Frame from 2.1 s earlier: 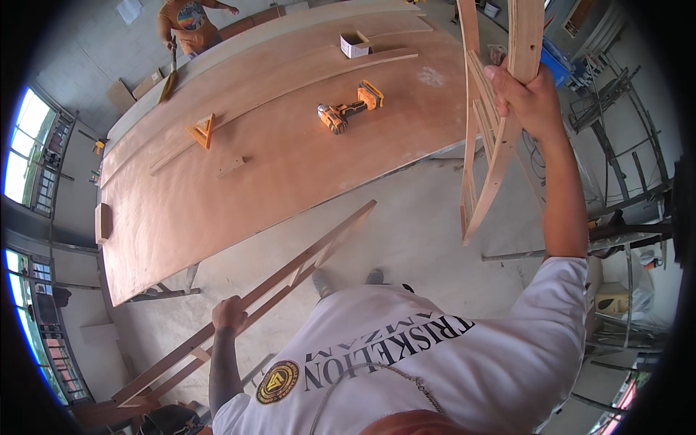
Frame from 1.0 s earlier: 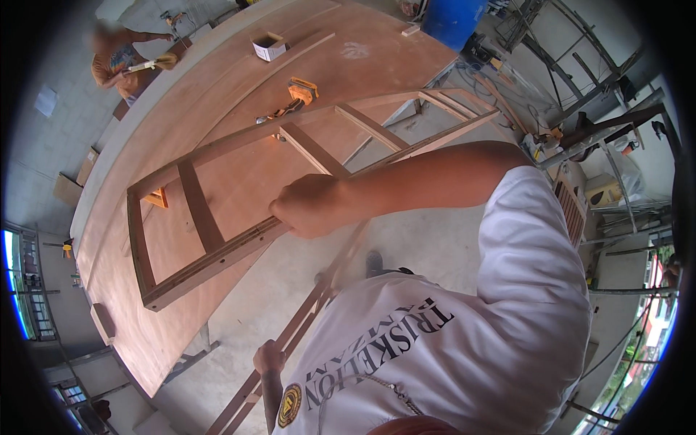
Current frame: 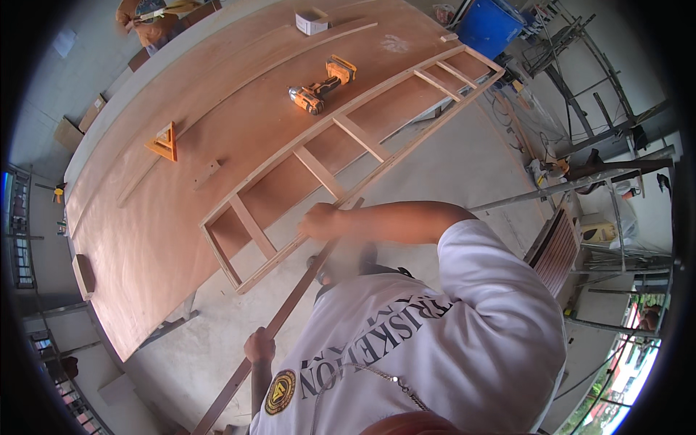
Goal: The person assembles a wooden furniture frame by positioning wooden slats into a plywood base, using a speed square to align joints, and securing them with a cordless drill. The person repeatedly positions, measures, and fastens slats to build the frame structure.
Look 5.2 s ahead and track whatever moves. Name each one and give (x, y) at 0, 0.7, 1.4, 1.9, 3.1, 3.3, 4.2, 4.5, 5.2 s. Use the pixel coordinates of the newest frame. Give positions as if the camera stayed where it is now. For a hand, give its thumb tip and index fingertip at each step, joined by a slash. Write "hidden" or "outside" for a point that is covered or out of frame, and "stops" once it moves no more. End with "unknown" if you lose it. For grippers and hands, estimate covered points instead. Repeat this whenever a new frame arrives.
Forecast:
ladder-like wooden frame: (343, 152) (343, 139) (350, 130) (354, 145) stops
ladder-like wooden frame: (264, 339) (261, 339) (271, 298) (298, 253) (580, 96) (578, 85) (515, 15) (495, 13) (490, 16)
left hand: (269, 340)/(265, 337) (270, 337)/(265, 335) (285, 300)/(281, 294) (389, 224)/(385, 215) (506, 89)/(509, 88) (516, 89)/(518, 88) (489, 54)/(483, 53) (472, 54)/(462, 55) (485, 83)/(473, 86)
right hand: (310, 232)/(310, 230) (344, 144)/(346, 133) (345, 156)/(347, 145) (364, 216)/(345, 179) (611, 78)/(615, 78) (607, 72)/(610, 75) (535, 3)/(538, 5) (517, 2)/(520, 4) (512, 8)/(515, 8)

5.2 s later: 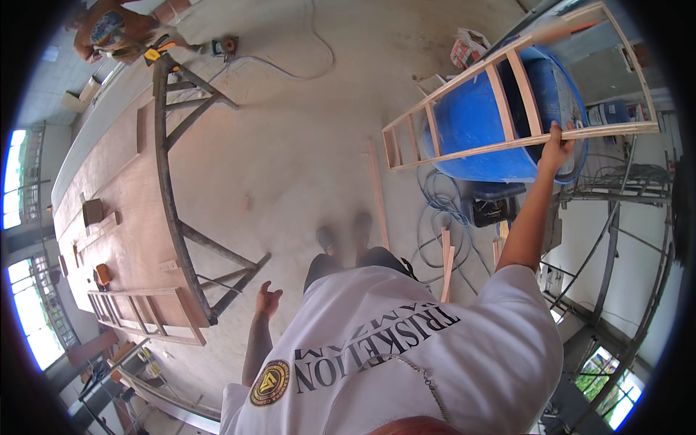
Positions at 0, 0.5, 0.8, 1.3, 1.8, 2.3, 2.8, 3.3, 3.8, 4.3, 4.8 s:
ladder-like wooden frame: (128, 312) (128, 312) (128, 312) (128, 312) (128, 312) (128, 312) (128, 312) (128, 312) (128, 312) (128, 312) (136, 296)
ladder-like wooden frame: (511, 100) (83, 328) stops
orange cordless drill: (102, 278) (102, 278) (102, 278) (102, 278) (102, 278) (102, 278) (102, 278) (101, 257) (94, 258) stops
left hand: (282, 292)/(268, 283) (296, 308)/(286, 303) (271, 329)/(280, 319) (267, 342)/(269, 338) (268, 363)/(274, 362) (228, 372)/(231, 371) (193, 367)/(196, 367) (145, 349)/(146, 347) (94, 288)/(90, 282) (97, 272)/(93, 265) (95, 272)/(92, 267)
right hand: (554, 124)/(565, 125) (365, 177)/(365, 157) (255, 246)/(252, 244) (224, 328)/(224, 324) (201, 359)/(200, 357) (139, 336)/(136, 332) (108, 274)/(101, 266) (106, 260)/(102, 251) (115, 300)/(113, 292) (124, 326)/(130, 314) (146, 321)/(155, 319)

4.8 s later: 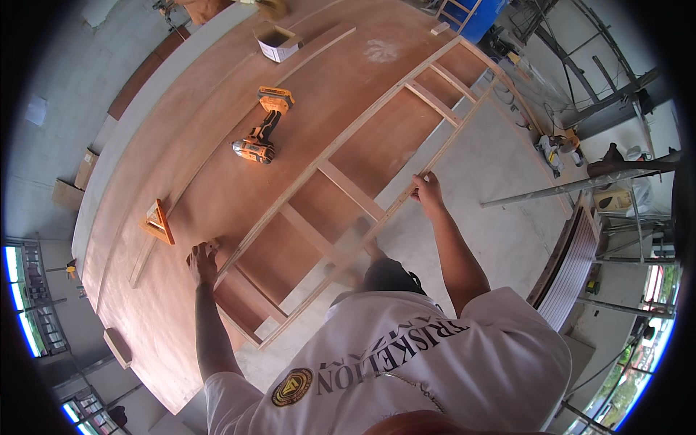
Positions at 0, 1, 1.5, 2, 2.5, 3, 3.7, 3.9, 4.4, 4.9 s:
ladder-like wooden frame: (357, 187) (340, 184) (333, 186) stops
left hand: (214, 250)/(207, 243) (267, 267)/(248, 255) (233, 279)/(214, 277) (232, 282)/(217, 278) (235, 281)/(215, 278) (239, 284)/(217, 278) (237, 283)/(216, 279) (239, 284)/(217, 278) (236, 282)/(217, 278) (235, 280)/(216, 277)
right hand: (416, 175)/(419, 173) (387, 181)/(403, 171) (381, 177)/(409, 160) (384, 178)/(411, 162) stops

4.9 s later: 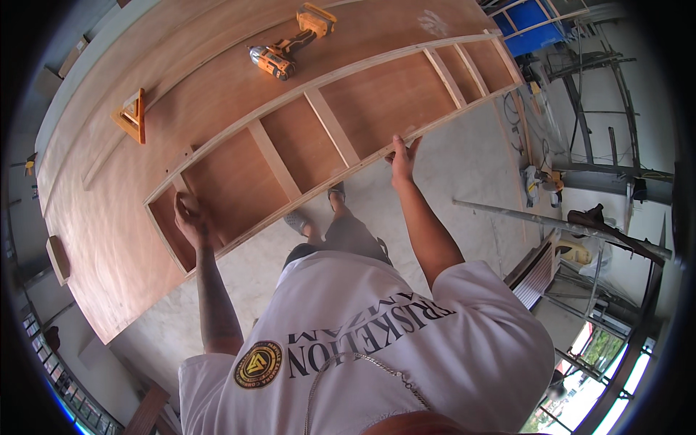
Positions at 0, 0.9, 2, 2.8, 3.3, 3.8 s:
ladder-like wooden frame: (337, 125) (336, 126) (329, 130) (330, 128) (321, 149) (283, 105)
left hand: (199, 199)/(179, 191) (199, 201)/(178, 193) (225, 192)/(194, 176) (251, 212)/(233, 194) (270, 255)/(258, 234) (182, 134)/(179, 119)
right hand: (396, 136)/(419, 136) (396, 136)/(420, 135) (405, 131)/(427, 131) (406, 133)/(420, 127) (440, 109)/(460, 109) (372, 107)/(368, 83)

